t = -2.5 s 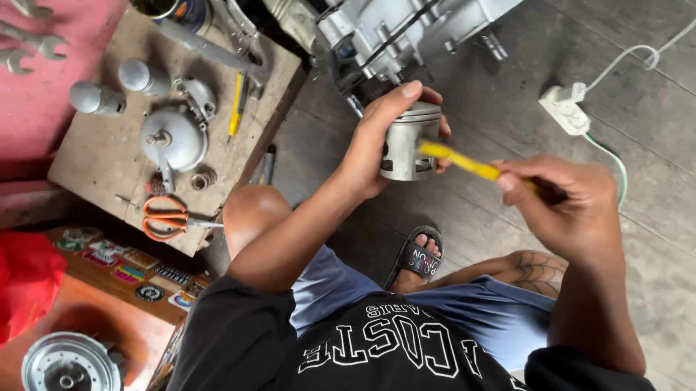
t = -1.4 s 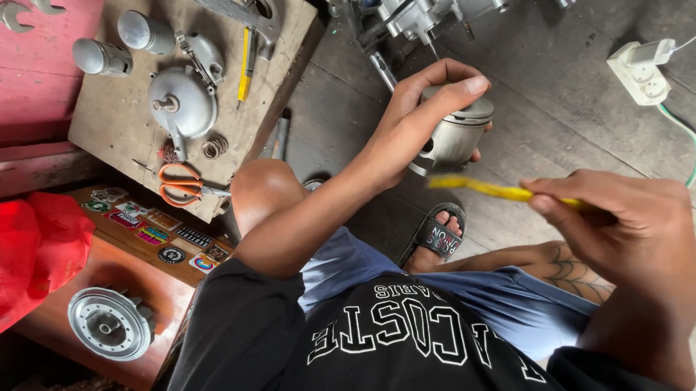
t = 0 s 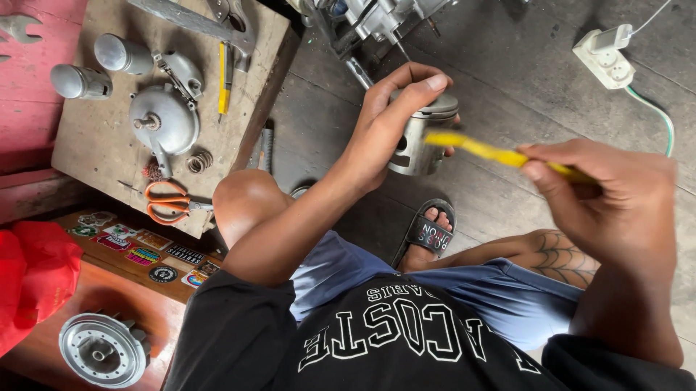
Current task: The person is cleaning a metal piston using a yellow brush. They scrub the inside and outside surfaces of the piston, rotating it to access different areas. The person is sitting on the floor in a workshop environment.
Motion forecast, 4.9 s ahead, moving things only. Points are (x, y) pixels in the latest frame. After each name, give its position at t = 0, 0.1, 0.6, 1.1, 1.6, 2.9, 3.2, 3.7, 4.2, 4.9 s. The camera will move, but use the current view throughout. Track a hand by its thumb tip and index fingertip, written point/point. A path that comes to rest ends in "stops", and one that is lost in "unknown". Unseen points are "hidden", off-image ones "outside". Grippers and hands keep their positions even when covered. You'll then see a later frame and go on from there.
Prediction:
yellow brush: (509, 157) (481, 179) (479, 175) (480, 170) (480, 170) (479, 173) (465, 186) (463, 198) (474, 196) (488, 178)
left hand: (443, 81)/(449, 90) (439, 81)/(447, 90) (434, 86)/(439, 92) (427, 84)/(432, 93) (428, 92)/(433, 98) (426, 91)/(436, 99) (426, 89)/(437, 100) (438, 96)/(441, 101) (444, 105)/(447, 107) (413, 77)/(437, 103)
right hand: (521, 170)/(520, 158) (508, 184)/(504, 171) (500, 180)/(497, 172) (498, 180)/(494, 168) (492, 187)/(486, 175) (498, 182)/(492, 170) (490, 187)/(481, 176) (487, 203)/(477, 192) (498, 204)/(491, 192) (509, 184)/(502, 175)

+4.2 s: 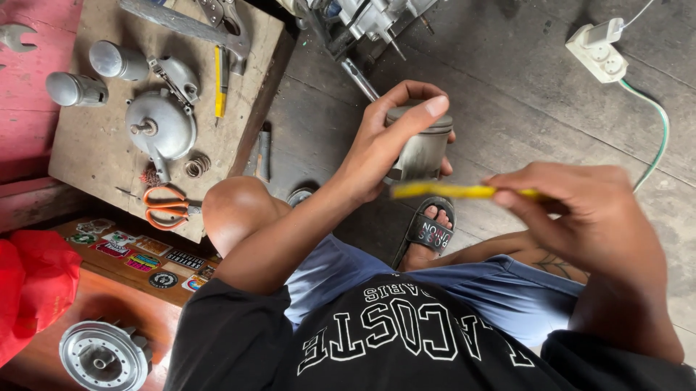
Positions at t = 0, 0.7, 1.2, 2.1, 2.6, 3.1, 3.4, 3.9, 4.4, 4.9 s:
yellow brush: (473, 192) (487, 174) (483, 180) (472, 189) (469, 186) (484, 173) (503, 168) (496, 170) (474, 188) (482, 179)
left hand: (440, 102)/(443, 104) (408, 75)/(433, 101) (420, 89)/(443, 113) (419, 86)/(443, 110) (423, 91)/(428, 117) (417, 85)/(450, 116) (420, 100)/(448, 126) (419, 93)/(460, 123) (419, 97)/(457, 129) (419, 96)/(455, 108)
right hand: (497, 199)/(490, 187) (507, 180)/(500, 170) (503, 191)/(494, 178) (497, 194)/(489, 181) (494, 189)/(488, 179) (500, 183)/(496, 169) (514, 183)/(507, 169) (511, 180)/(506, 168) (497, 195)/(489, 184) (504, 189)/(499, 177)

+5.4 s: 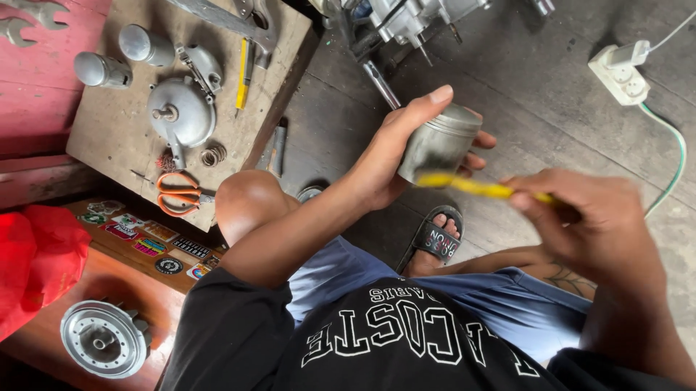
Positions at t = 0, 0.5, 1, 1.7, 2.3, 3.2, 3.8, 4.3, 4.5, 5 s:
yellow brush: (495, 191) (486, 193) (487, 202) (499, 195) (534, 175) (510, 184) stops
left hand: (447, 90)/(480, 124) (457, 101)/(476, 133) (466, 100)/(484, 125) (473, 108)/(491, 122) (469, 102)/(496, 114) (458, 92)/(469, 120) (466, 108)/(490, 116) (461, 88)/(493, 115) (455, 83)/(491, 113) (464, 99)/(475, 118)
right hand: (522, 197)/(515, 183) (513, 197)/(509, 188) (518, 203)/(511, 193) (530, 203)/(525, 191) (543, 192)/(536, 179) (533, 191)/(528, 183) (529, 191)/(523, 179) (528, 195)/(522, 182) stops

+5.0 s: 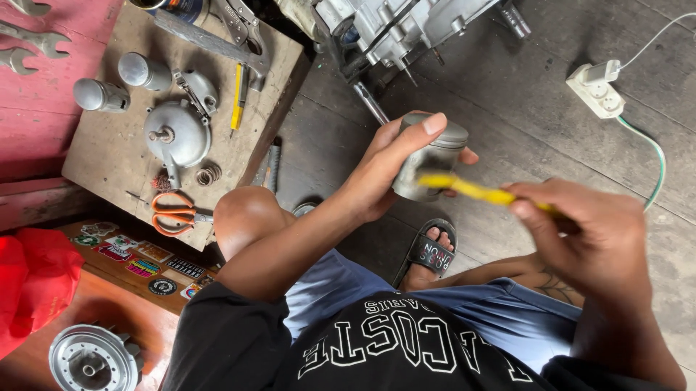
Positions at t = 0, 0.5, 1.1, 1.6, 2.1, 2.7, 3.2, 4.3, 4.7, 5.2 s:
yellow brush: (494, 195) (501, 191) (473, 210) (483, 204) (478, 207) (505, 191) (501, 191) (476, 204) (504, 182) (501, 176)
left hand: (440, 120)/(453, 137) (433, 112)/(467, 136) (433, 118)/(468, 129) (426, 115)/(457, 132) (425, 110)/(465, 138) (432, 116)/(462, 151) (428, 103)/(469, 140) (429, 94)/(477, 124) (439, 103)/(471, 128) (439, 94)/(470, 119)
right hand: (508, 210)/(503, 196) (509, 209)/(501, 196) (500, 216)/(495, 201) (508, 208)/(502, 198) (503, 213)/(495, 202) (518, 204)/(511, 191) (514, 202)/(508, 193) (505, 211)/(497, 196) (520, 198)/(510, 184) (515, 193)/(506, 177)

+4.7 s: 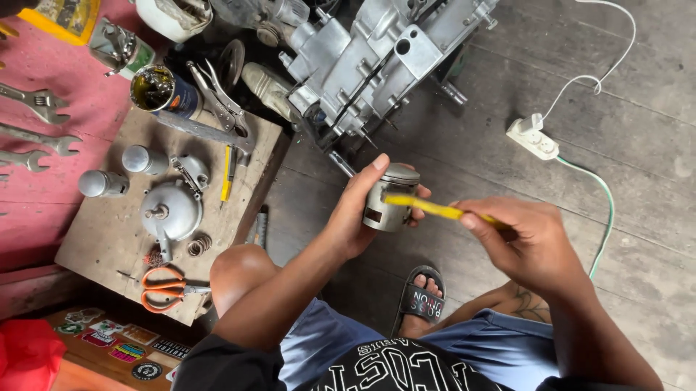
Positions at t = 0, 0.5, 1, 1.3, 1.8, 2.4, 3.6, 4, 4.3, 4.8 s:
metal piston: (391, 198) (388, 191) (377, 183) (372, 177) (377, 173) (381, 172) (384, 179) stops
yellow brush: (447, 212) (445, 207) (438, 199) (426, 201) (428, 197) (418, 209) (429, 212) (443, 200) (428, 216) (441, 202)
left hand: (385, 156)/(416, 173) (382, 150)/(413, 167) (370, 142)/(402, 154) (365, 136)/(396, 148) (373, 132)/(401, 144) (377, 135)/(403, 150) (381, 140)/(408, 153) stops
right hand: (462, 222)/(452, 213) (459, 219)/(449, 208) (449, 209)/(441, 199) (442, 206)/(434, 196) (443, 204)/(435, 193) (437, 214)/(427, 204) (450, 217)/(439, 204) (453, 214)/(442, 201) (446, 220)/(433, 212) (456, 211)/(443, 200)

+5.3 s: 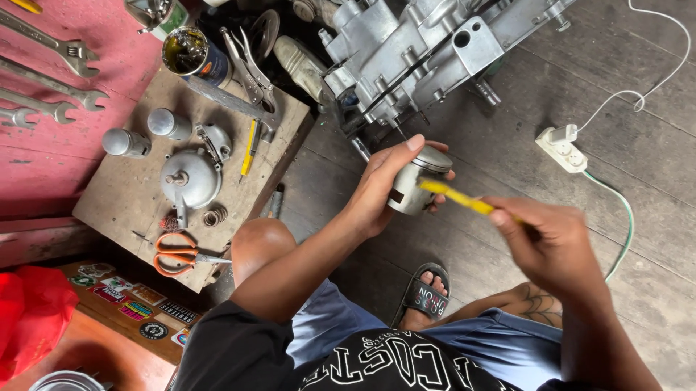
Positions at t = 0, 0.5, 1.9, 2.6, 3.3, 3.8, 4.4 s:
yellow brush: (478, 205) (482, 209) (468, 221) (459, 230) (457, 231) (452, 235) (473, 220)
left hand: (421, 138)/(447, 151) (423, 146)/(438, 162) (410, 144)/(451, 168) (424, 149)/(453, 172) (421, 144)/(449, 163) (427, 157)/(450, 167) (428, 154)/(450, 169)
right hand: (491, 218)/(478, 206) (489, 223)/(476, 208) (486, 231)/(471, 218) (482, 235)/(470, 222) (483, 236)/(471, 222) (477, 239)/(465, 225) (485, 234)/(473, 221)

